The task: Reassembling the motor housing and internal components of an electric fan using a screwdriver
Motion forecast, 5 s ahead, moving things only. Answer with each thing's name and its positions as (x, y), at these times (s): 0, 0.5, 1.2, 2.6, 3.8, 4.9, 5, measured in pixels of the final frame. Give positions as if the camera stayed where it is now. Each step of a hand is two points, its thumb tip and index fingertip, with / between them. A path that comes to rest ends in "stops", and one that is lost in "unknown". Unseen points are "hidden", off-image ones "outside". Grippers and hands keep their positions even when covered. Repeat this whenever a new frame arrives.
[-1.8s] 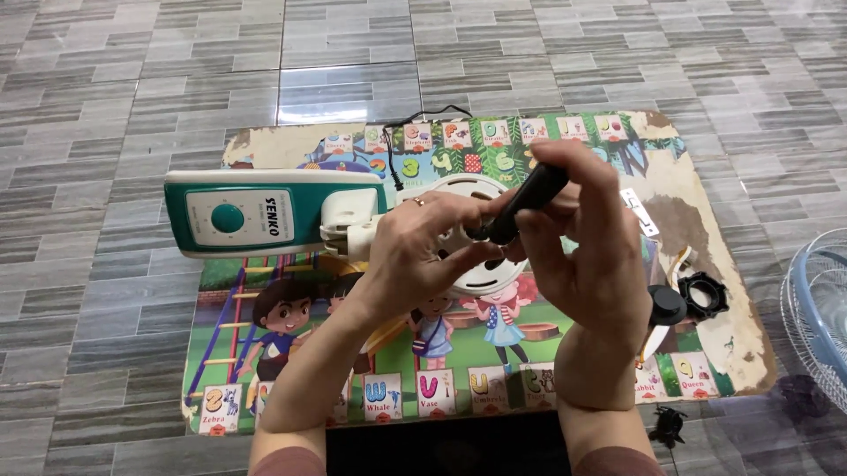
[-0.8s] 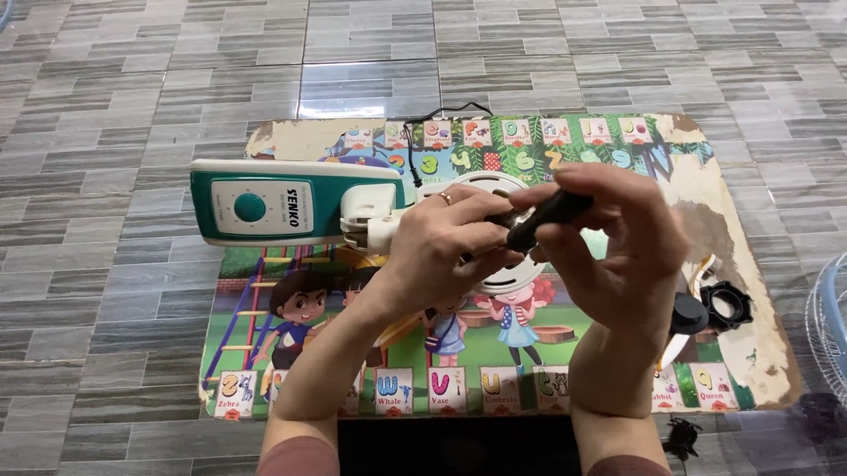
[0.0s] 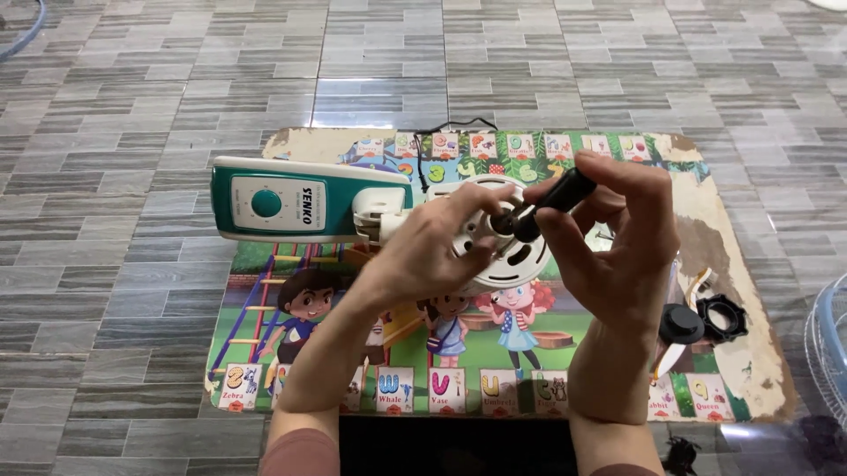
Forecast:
black-handled screwdriver: (540, 217) (534, 214) (530, 220) (551, 212) (727, 257) (639, 299) (659, 262)
left hand: (496, 244)/(503, 212) (478, 298)/(470, 187) (475, 299)/(470, 188) (476, 298)/(471, 189) (468, 299)/(470, 191) (475, 250)/(475, 176) (468, 211)/(472, 163)
right hand: (546, 209)/(584, 171) (528, 210)/(587, 146) (544, 217)/(557, 170) (537, 204)/(583, 158) outside/(816, 267) (623, 303)/(623, 290) (622, 259)/(623, 248)

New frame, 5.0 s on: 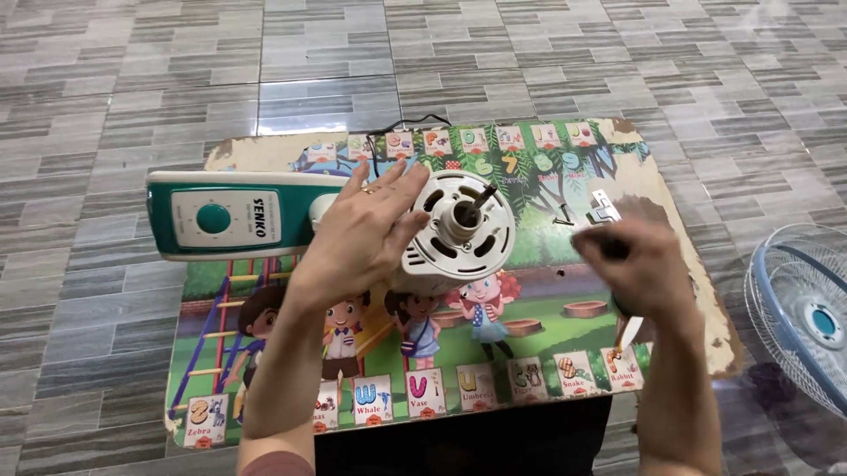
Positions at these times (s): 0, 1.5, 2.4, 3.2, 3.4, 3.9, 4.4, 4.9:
black-handled screwdriver: (611, 247) (471, 171) (527, 213) (509, 206) (507, 206) (496, 217) (518, 191) (537, 241)
small metal screw: hidden hidden (404, 178) (381, 175) (383, 176) hidden hidden hidden
left hand: (425, 218)/(425, 168) (416, 185)/(418, 176) (398, 177)/(402, 175) (404, 183)/(412, 175) (404, 184)/(412, 174) (407, 185)/(415, 178) (410, 192)/(420, 184) (417, 231)/(428, 221)
right hand: (578, 247)/(578, 236) (426, 170)/(417, 147) (565, 233)/(570, 204) (519, 196)/(531, 199) (516, 195)/(531, 198) (492, 210)/(512, 215) (553, 156)/(544, 180) (573, 209)/(567, 235)

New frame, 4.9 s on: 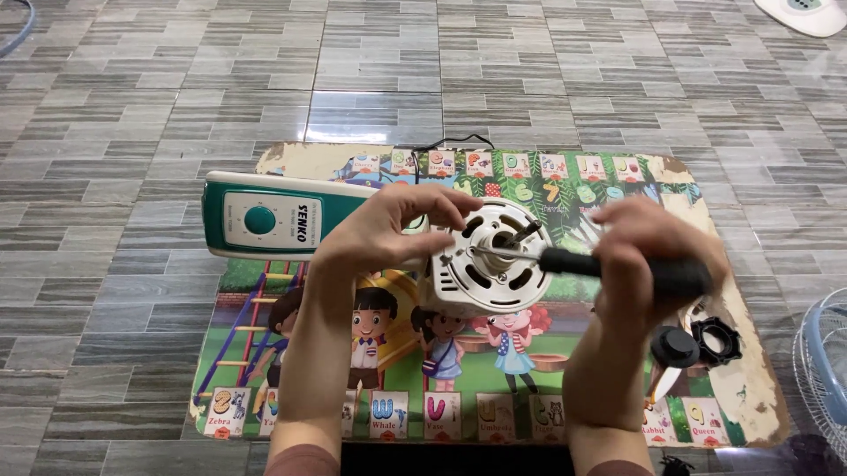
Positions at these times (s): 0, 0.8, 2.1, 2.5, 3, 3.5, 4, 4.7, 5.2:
black-handled screwdriver: (576, 264) (505, 293) (548, 275) (653, 337) (615, 382) (583, 418) (568, 365) (568, 364) (569, 264)
teal and white fan body with motor housing: (381, 234) (374, 232) (370, 245) stops
left hand: (453, 241)/(464, 233) (471, 232)/(481, 225) (437, 265)/(441, 251) (447, 363)/(444, 360) (504, 388)/(513, 372) (520, 380)/(531, 375) (515, 368)/(527, 354) (513, 378)/(519, 375) (471, 422)/(478, 373)
right hand: (618, 235)/(607, 262) (473, 263)/(463, 258) (507, 272)/(507, 246) (770, 386)/(684, 298) (630, 418)/(596, 404) (527, 392)/(516, 378) (510, 371)/(503, 357) (512, 379)/(503, 371) (511, 266)/(510, 257)

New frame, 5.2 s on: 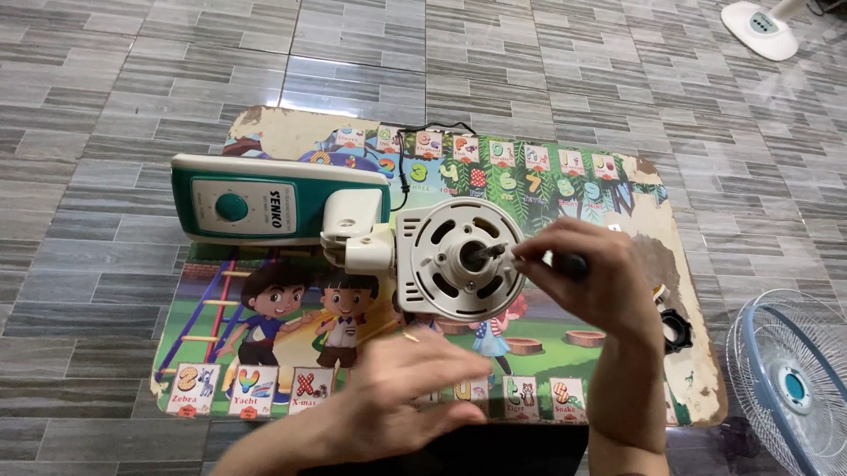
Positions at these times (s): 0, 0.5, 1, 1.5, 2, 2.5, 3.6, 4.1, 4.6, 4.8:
black-handled screwdriver: (570, 266) (546, 259) (542, 291) (542, 258) (547, 260) (545, 261) (558, 300) (574, 281) (582, 283) (584, 276)
left hand: (480, 418)/(485, 369) (482, 333)/(474, 196) (486, 287)/(485, 197) (485, 285)/(484, 196) (488, 285)/(485, 195) (485, 284)/(485, 195) (503, 258)/(501, 243) (506, 257)/(498, 245) stops
right hand: (512, 264)/(513, 255) (504, 265)/(504, 256) (521, 276)/(505, 266) (500, 258)/(499, 248) (504, 260)/(506, 253) (502, 259)/(502, 249) (523, 298)/(498, 246) (531, 290)/(505, 245) (543, 297)/(507, 254) (548, 293)/(505, 253)

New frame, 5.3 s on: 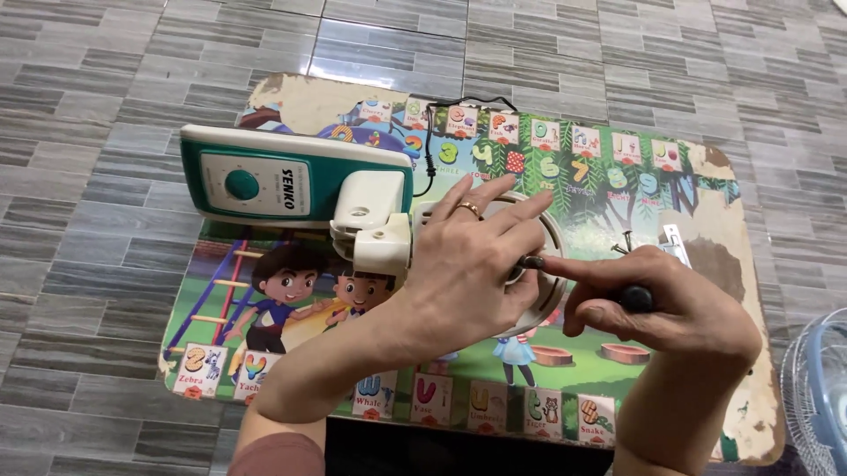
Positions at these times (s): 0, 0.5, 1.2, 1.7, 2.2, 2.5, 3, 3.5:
black-handled screwdriver: (635, 299) (632, 309) (630, 316) (645, 319) (710, 295) (678, 290) (677, 279) (675, 281)
teal and white fan body with motor housing: (373, 223) (376, 223) (369, 220) (373, 222) (379, 222) (388, 219) (404, 218) (396, 219)
right hand: (584, 315)/(542, 263) (579, 320)/(537, 267) (582, 322)/(545, 272) (590, 318)/(557, 257) outside/(770, 313) (820, 348)/(742, 298) (773, 311)/(712, 274) (686, 285)/(768, 257)

